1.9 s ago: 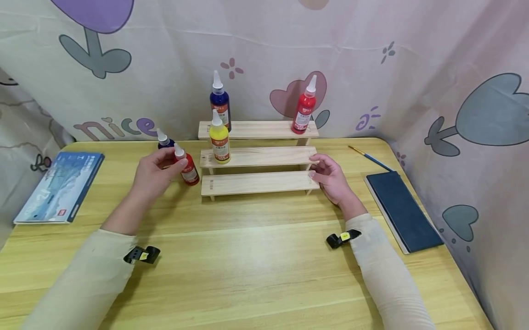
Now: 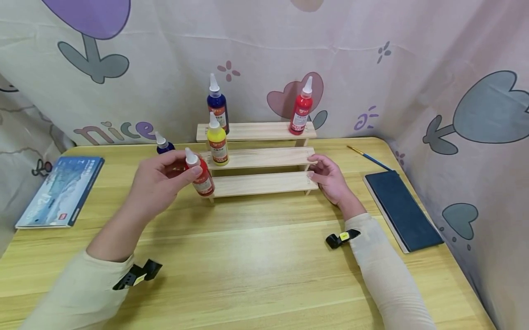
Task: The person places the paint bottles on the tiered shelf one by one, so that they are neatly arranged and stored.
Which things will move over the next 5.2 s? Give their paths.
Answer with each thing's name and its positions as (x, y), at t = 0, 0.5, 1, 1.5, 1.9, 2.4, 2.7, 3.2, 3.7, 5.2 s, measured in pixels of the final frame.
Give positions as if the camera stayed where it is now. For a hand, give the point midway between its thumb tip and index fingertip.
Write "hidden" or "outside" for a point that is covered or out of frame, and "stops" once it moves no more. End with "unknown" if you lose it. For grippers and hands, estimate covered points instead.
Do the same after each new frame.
red paint bottle with white nozzle: (201, 177) (227, 169) (258, 156) (280, 142) (291, 140) (299, 141) stops
left hand: (192, 162) (222, 154) (257, 140) (284, 126) (295, 122) (303, 126) (305, 124) (305, 125) (296, 134) (231, 178)

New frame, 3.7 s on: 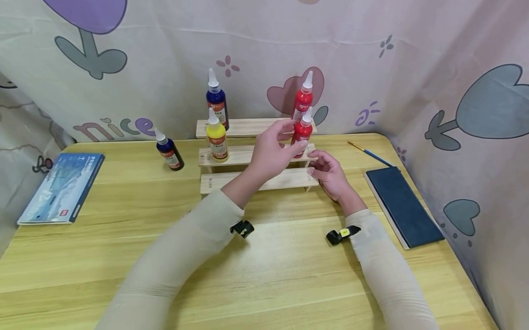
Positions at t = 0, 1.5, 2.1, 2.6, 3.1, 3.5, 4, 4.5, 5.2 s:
dark blue paint bottle with white nozzle: (169, 152) (169, 152) (169, 152) (169, 152) (169, 152) (171, 152) (171, 152) (166, 159) (176, 166)
left hand: (296, 130) (231, 175) (184, 167) (143, 149) (149, 138) (154, 137) (157, 138) (150, 143) (162, 152)

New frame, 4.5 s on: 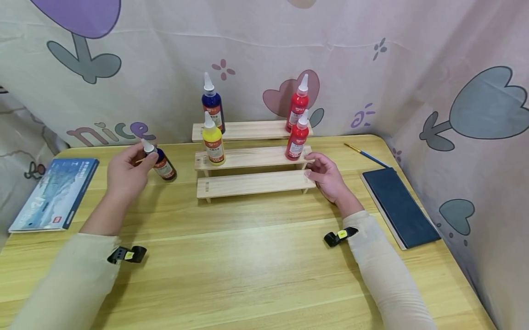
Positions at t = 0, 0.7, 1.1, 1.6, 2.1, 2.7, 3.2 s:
dark blue paint bottle with white nozzle: (161, 163) (172, 170) (194, 167) (239, 163) (264, 169) stops
left hand: (145, 147) (158, 156) (184, 154) (232, 149) (262, 154) (266, 157) (266, 157)

